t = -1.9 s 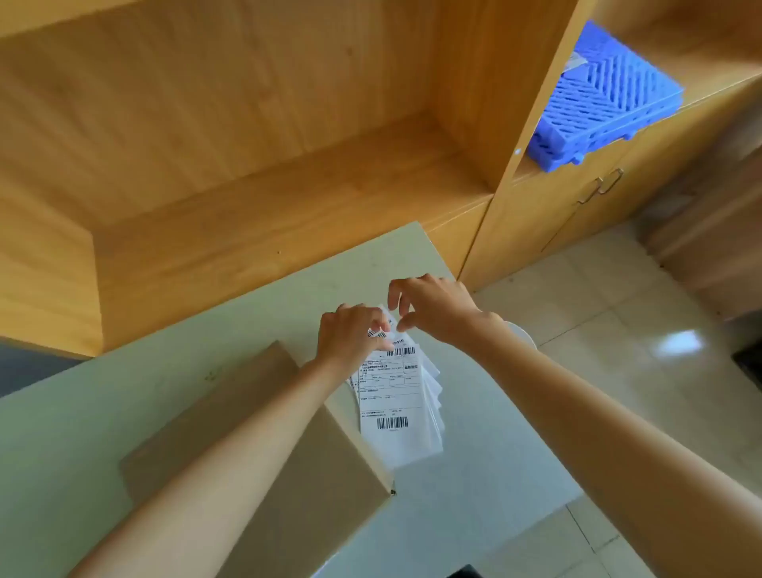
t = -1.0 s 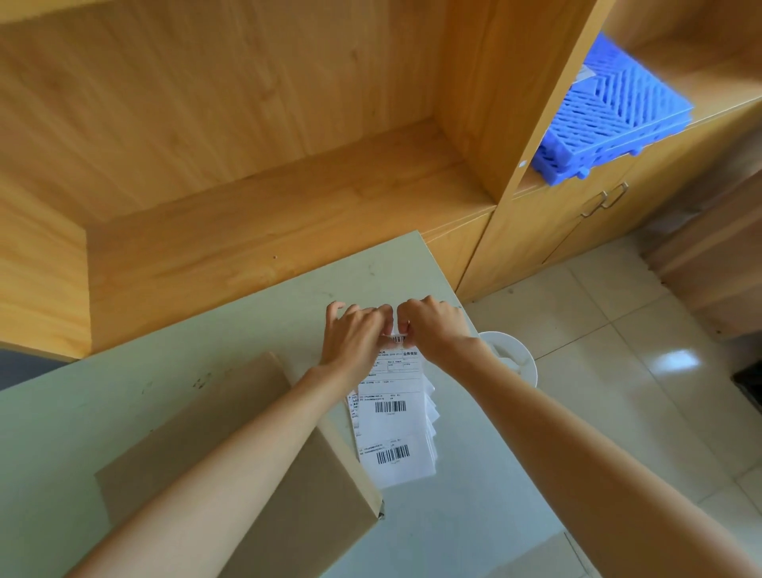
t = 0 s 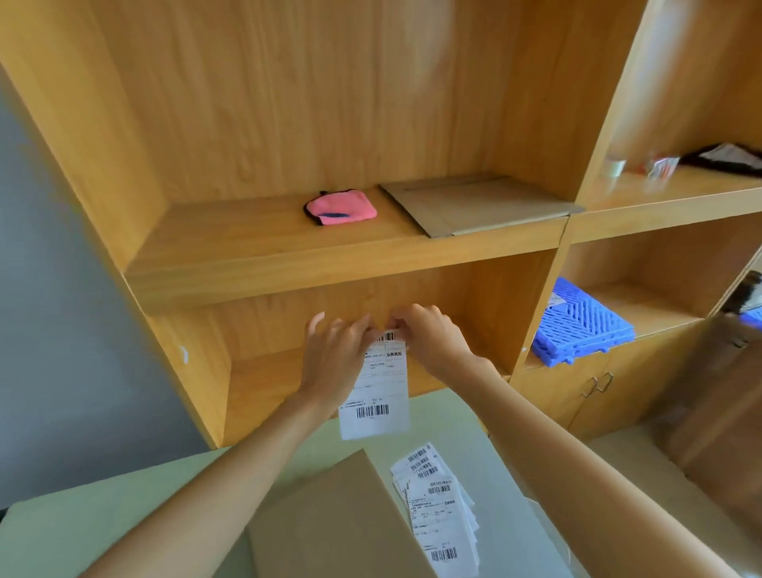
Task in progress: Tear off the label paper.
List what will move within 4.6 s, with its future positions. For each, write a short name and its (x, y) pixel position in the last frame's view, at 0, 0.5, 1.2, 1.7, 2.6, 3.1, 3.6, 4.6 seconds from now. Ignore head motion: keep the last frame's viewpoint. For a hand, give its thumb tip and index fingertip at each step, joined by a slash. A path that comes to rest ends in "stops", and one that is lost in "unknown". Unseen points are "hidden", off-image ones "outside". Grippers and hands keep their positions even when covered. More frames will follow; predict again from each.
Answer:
white printed shipping label: (375, 384) (321, 277) (302, 224) (311, 231) (328, 231) (309, 239) (293, 159) (271, 107)
translucent label backing paper: hidden hidden hidden hidden (329, 230) (313, 239) (295, 198) (289, 240)
left hand: (371, 324)/(369, 338) (323, 211)/(318, 226) (297, 144)/(291, 134) (317, 147)/(308, 163) (305, 159)/(306, 181) (294, 158)/(292, 175) (268, 97)/(274, 119) outside/(225, 16)
right hand: (405, 331)/(392, 337) (367, 217)/(344, 224) (339, 149)/(333, 165) (340, 152)/(334, 170) (326, 161)/(323, 181) (340, 185)/(337, 200) (327, 216)/(331, 223) (331, 289)/(332, 296)

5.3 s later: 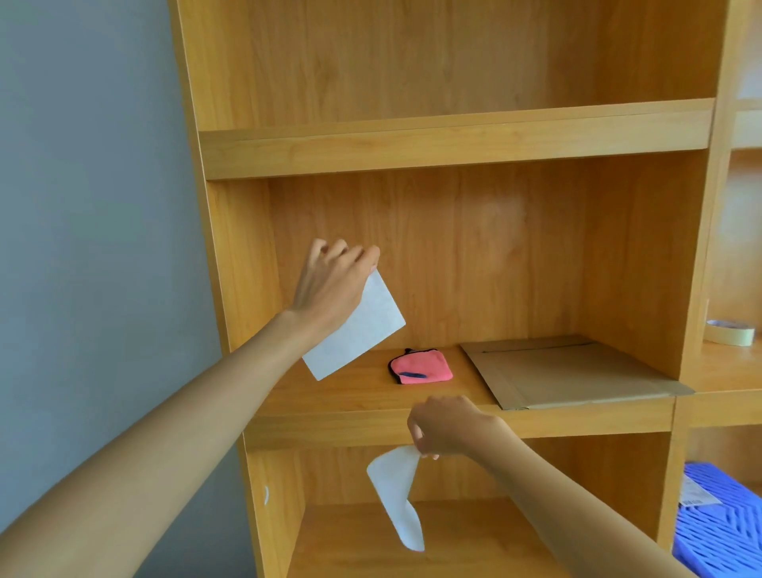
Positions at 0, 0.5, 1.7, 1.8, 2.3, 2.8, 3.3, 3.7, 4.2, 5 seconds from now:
white printed shipping label: (360, 324) (406, 371) (707, 576) (728, 571) outside outside outside outside outside outside
translucent label backing paper: (396, 491) (418, 502) outside outside outside outside outside outside outside outside
left hand: (357, 258)/(362, 268) (415, 308)/(416, 317) (707, 519)/(730, 507) (725, 514)/(744, 504) (761, 471)/outside outside outside outside outside outside
right hand: (430, 439)/(426, 441) (456, 435)/(456, 440) outside outside outside outside outside outside outside outside

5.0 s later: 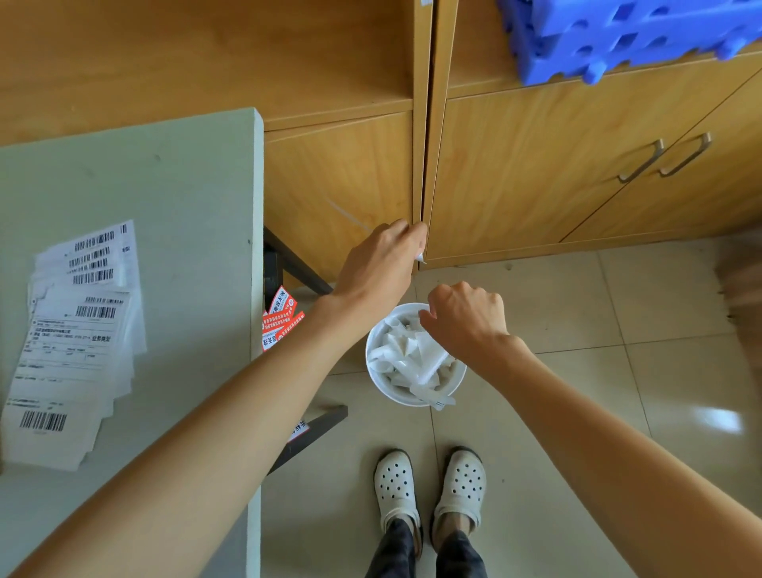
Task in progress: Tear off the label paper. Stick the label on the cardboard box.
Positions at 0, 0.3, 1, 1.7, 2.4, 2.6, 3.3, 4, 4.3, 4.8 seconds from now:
white printed shipping label: (355, 220) (338, 220) hidden hidden hidden hidden hidden hidden hidden outside
left hand: (392, 249)/(413, 252) (387, 223)/(409, 224) unknown
right hand: (433, 302)/(444, 316) (433, 251)/(445, 268) unknown

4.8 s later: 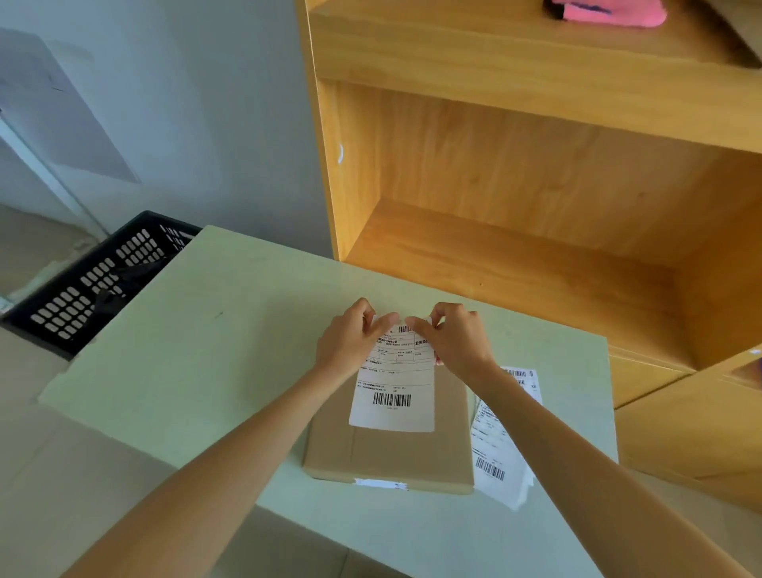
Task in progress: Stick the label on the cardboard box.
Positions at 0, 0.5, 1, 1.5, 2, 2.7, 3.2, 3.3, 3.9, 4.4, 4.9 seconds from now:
left hand: (396, 313)/(367, 327) (395, 339)/(364, 350) (397, 340)/(369, 349) (396, 339)/(372, 346) (394, 339)/(370, 342) (371, 334)/(356, 341) (391, 351)/(372, 326) (387, 353)/(371, 327) (364, 351)/(371, 331) (391, 387)/(372, 352) (358, 387)/(360, 357)
right hand: (406, 315)/(432, 335) (401, 343)/(433, 356) (406, 343)/(429, 356) (409, 344)/(430, 356) (396, 340)/(430, 344) (426, 336)/(445, 361) (398, 357)/(428, 328) (404, 356)/(429, 327) (440, 364)/(430, 332) (403, 385)/(423, 353) (439, 394)/(429, 355)

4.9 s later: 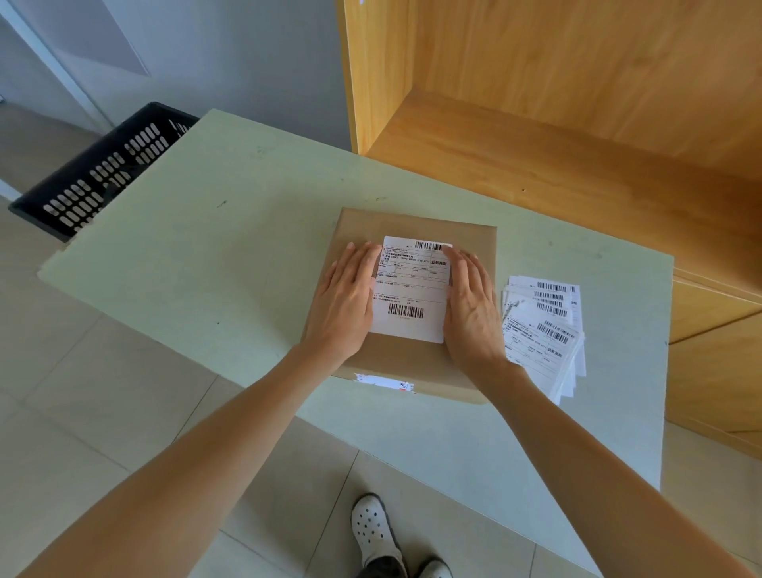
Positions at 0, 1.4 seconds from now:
right hand: (460, 294)/(453, 249) (446, 314)/(447, 283)

